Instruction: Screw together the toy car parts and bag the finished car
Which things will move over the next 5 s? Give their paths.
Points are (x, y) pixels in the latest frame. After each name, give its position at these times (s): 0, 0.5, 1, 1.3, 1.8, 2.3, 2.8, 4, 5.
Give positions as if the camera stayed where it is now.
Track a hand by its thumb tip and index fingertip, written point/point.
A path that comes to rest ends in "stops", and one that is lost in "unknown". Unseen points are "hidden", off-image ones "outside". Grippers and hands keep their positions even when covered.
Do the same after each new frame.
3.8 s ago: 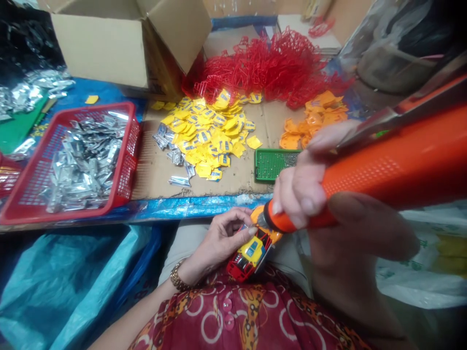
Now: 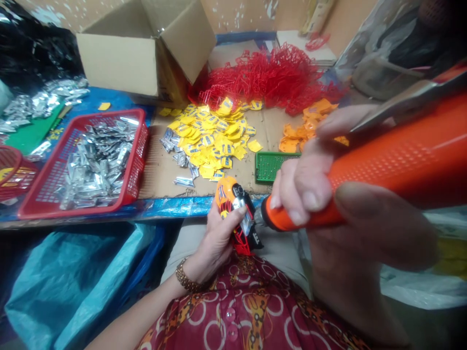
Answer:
orange electric screwdriver: (387, 170) (389, 175) (390, 179) (393, 168) (383, 161) (376, 161) (380, 131) (374, 125) (368, 128)
orange, red and yellow toy car: (235, 214) (232, 215) (234, 213) (234, 215) (234, 213) (231, 221) (232, 211) (228, 203) (231, 205)
black plastic holder block: (252, 228) (250, 227) (251, 227) (245, 224) (249, 225) (242, 223) (254, 226) (230, 237) (228, 228)
left hand: (245, 208)/(234, 193) (243, 206)/(231, 195) (243, 206)/(234, 195) (233, 206)/(233, 199) (235, 213)/(234, 195) (223, 214)/(245, 196) (233, 210)/(235, 196) (218, 193)/(221, 183) (222, 197)/(218, 191)

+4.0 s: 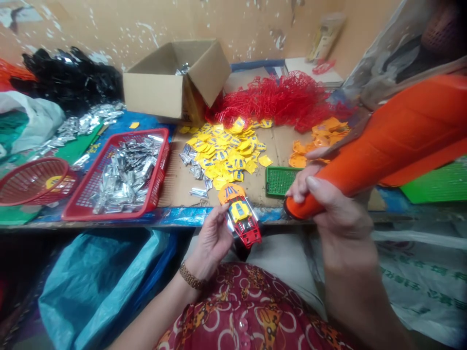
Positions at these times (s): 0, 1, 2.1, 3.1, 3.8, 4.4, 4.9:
orange electric screwdriver: (379, 148) (375, 150) (395, 104) outside hidden hidden hidden
orange, red and yellow toy car: (240, 214) (243, 217) (244, 211) (271, 203) (258, 208) (133, 249) hidden
black plastic holder block: (242, 248) (241, 239) (240, 235) (238, 221) (233, 200) stops
left hand: (231, 205)/(234, 195) (235, 208)/(231, 202) (236, 209)/(233, 201) (233, 210)/(231, 207) (222, 205)/(224, 191) unknown
right hand: (305, 179)/(318, 159) (303, 179)/(317, 159) (313, 172)/(327, 151) (261, 216)/(267, 193) (249, 223)/(255, 199) (138, 260)/(131, 236) (188, 238)/(180, 228)

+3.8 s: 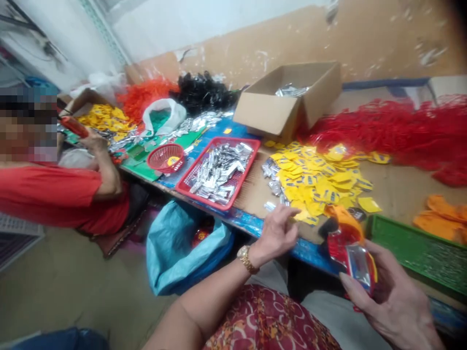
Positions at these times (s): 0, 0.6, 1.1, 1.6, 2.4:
orange, red and yellow toy car: (354, 255) (217, 230) hidden hidden hidden
light blue woven sack: (186, 248) (186, 248) (186, 248) (203, 255) (209, 268)
right hand: (337, 266)/(350, 241) (219, 242)/(217, 219) (263, 245)/(259, 232) (290, 261)/(286, 253) (306, 284)/(306, 270)

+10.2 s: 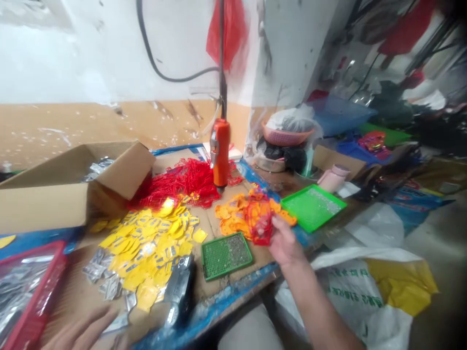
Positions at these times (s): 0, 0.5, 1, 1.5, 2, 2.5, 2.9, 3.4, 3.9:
red plastic car frame: (261, 222) (232, 266) (187, 334) (204, 342) (193, 337) (197, 324) (214, 329) stops
orange plastic car hood: hidden hidden (274, 230) (215, 294) (202, 297) (221, 276) (223, 282) (220, 285) (220, 287)
right hand: (268, 219)/(264, 221) (222, 298)/(214, 303) (269, 230)/(269, 227) (210, 295)/(202, 274) (201, 315)/(201, 279) (220, 295)/(217, 264) (233, 296)/(220, 265) (230, 300)/(218, 265) (230, 304)/(219, 267)

